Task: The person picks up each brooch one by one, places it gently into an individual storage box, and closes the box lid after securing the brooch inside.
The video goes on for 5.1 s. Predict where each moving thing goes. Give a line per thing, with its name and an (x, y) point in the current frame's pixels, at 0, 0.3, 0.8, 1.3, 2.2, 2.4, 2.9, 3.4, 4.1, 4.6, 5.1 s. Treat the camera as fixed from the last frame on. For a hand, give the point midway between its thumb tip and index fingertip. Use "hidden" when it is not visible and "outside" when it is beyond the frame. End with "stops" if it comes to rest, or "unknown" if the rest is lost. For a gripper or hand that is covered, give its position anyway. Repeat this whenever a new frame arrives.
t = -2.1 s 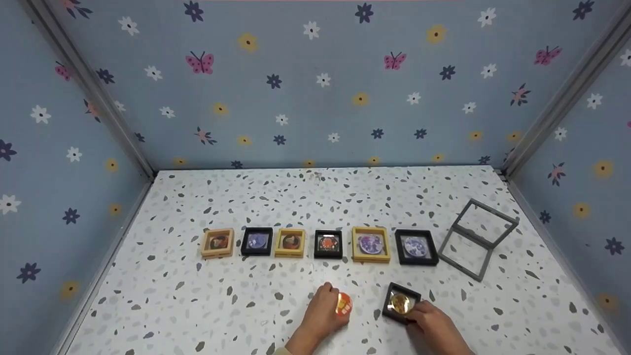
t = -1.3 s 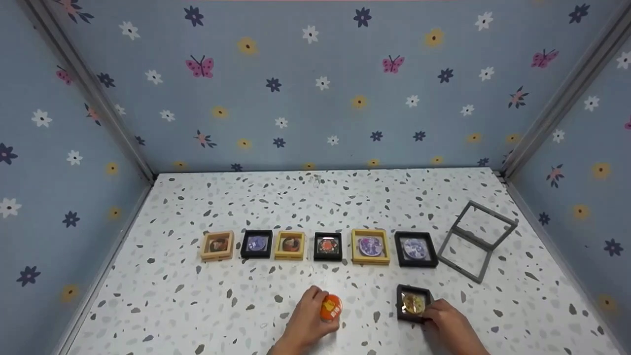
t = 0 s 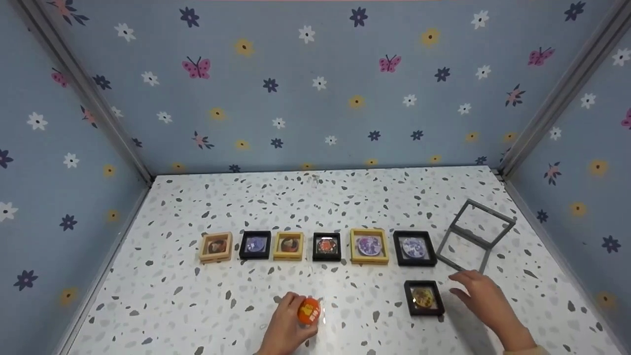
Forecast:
large gray hinged display box: (474, 239) (474, 239) (474, 239) (472, 240) (472, 241) (472, 241) (476, 244) (484, 251) (477, 252) (453, 266) (426, 282)
right hand: (443, 280) (458, 256) (488, 225) (498, 214) (496, 217) (497, 218) (503, 222) (512, 227) (510, 233) (490, 246) (458, 260)

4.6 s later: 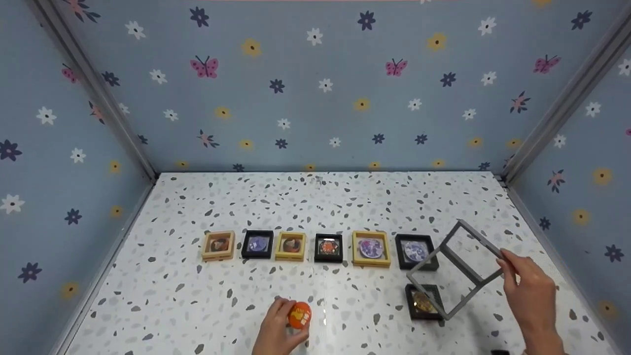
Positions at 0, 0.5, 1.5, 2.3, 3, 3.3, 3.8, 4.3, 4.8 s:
round orange brooch: (300, 315) (301, 315) (307, 315) (322, 313) (342, 314) (352, 315) (362, 317) stops
large gray hinged display box: (456, 270) (429, 286) (382, 308) (370, 309) stops
left hand: (297, 311) (299, 311) (305, 310) (320, 309) (338, 310) (349, 310) (358, 312) stops
right hand: (492, 251) (461, 264) (405, 277) (391, 281) stops

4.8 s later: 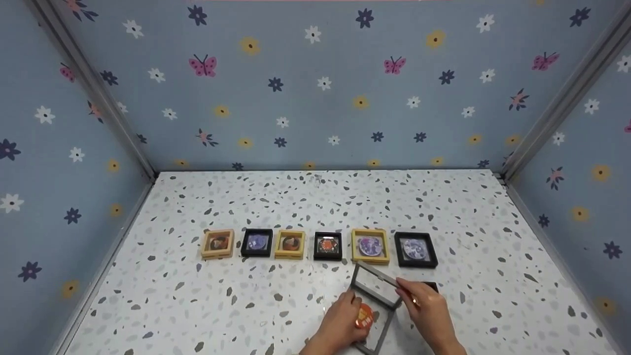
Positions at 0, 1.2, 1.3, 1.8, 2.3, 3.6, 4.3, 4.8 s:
left hand: (356, 311) (339, 316) (336, 318) (330, 322) stops
right hand: (390, 280) (383, 295) (382, 298) (376, 313) (369, 327) (355, 344) (354, 344) unknown

